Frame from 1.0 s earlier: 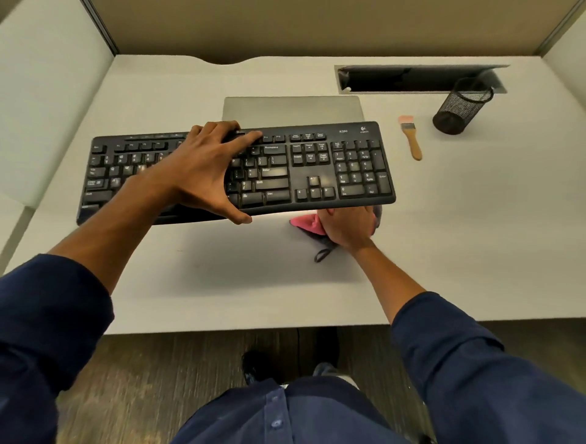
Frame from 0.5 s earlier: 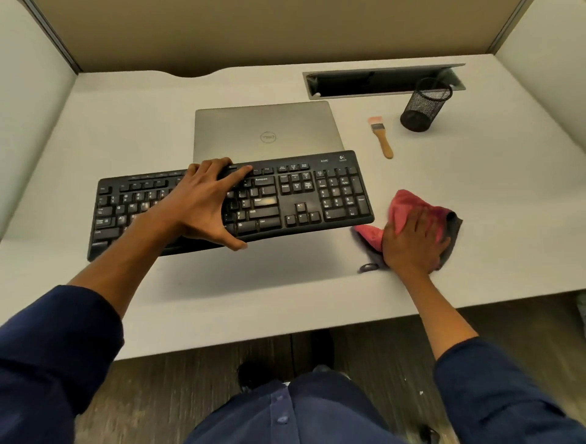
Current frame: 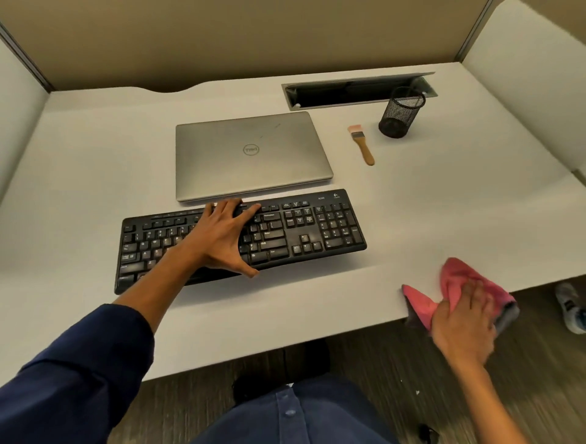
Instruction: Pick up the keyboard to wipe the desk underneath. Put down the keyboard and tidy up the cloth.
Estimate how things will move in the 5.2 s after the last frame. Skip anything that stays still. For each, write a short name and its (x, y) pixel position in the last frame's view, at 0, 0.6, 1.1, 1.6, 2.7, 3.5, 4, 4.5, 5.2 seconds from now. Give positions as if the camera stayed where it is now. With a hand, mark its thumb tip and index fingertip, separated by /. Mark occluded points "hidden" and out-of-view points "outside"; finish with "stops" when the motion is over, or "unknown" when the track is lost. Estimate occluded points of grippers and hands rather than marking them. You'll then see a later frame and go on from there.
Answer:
black keyboard: (241, 238) (253, 237) (255, 233) stops
pink and grey cloth: (461, 296) (454, 273) (474, 178) (433, 177) (441, 182) (439, 191) (441, 170) (444, 157) (444, 157)
small wooden-handled brush: (362, 145) (362, 145) (362, 145) (362, 145) (362, 145) (362, 145) (362, 145) (361, 142) (405, 88)
left hand: (262, 272)/(257, 203) (274, 270)/(268, 206) (275, 263)/(268, 200) (275, 264)/(267, 199) (275, 262)/(267, 200) (327, 209)/(312, 190) (347, 201)/(333, 184) (362, 184)/(353, 165) (372, 175)/(360, 169)
right hand: (446, 301)/(473, 285) (481, 251)/(489, 234) (474, 156)/(471, 138) (405, 169)/(406, 161) (443, 196)/(448, 199) (416, 188)/(420, 173) (409, 170)/(408, 160) (365, 152)/(374, 154) (427, 79)/(421, 76)

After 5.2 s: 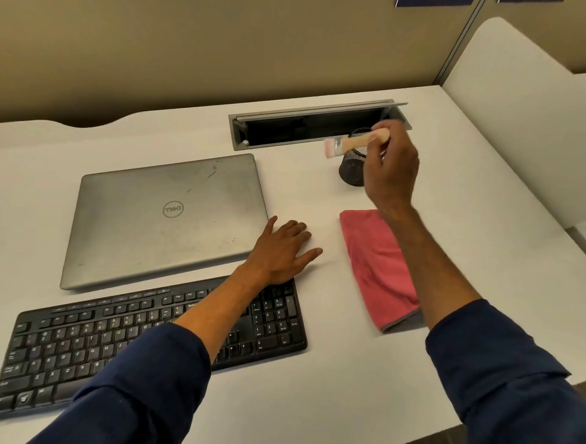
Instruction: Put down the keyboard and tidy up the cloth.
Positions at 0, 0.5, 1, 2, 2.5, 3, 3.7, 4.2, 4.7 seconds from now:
pink and grey cloth: (385, 268) (385, 268) (385, 268) (395, 275) (396, 274) (393, 270) (392, 265) (394, 260) (392, 260)
small wooden-handled brush: (356, 142) (378, 132) (378, 150) stops
left hand: (319, 249)/(310, 232) (319, 247)/(310, 231) (317, 249)/(309, 231) (373, 303)/(373, 275) (379, 304)/(371, 281) (386, 309)/(370, 252) (395, 308)/(369, 252) (335, 329)/(315, 259) (281, 357)/(273, 268)
right hand: (381, 135)/(376, 129) (395, 119)/(394, 114) (390, 143)/(407, 124) (419, 273)/(427, 287) (419, 281)/(431, 265) (378, 245)/(388, 216) (375, 256)/(381, 225) (373, 252)/(381, 223) (369, 253)/(382, 224)

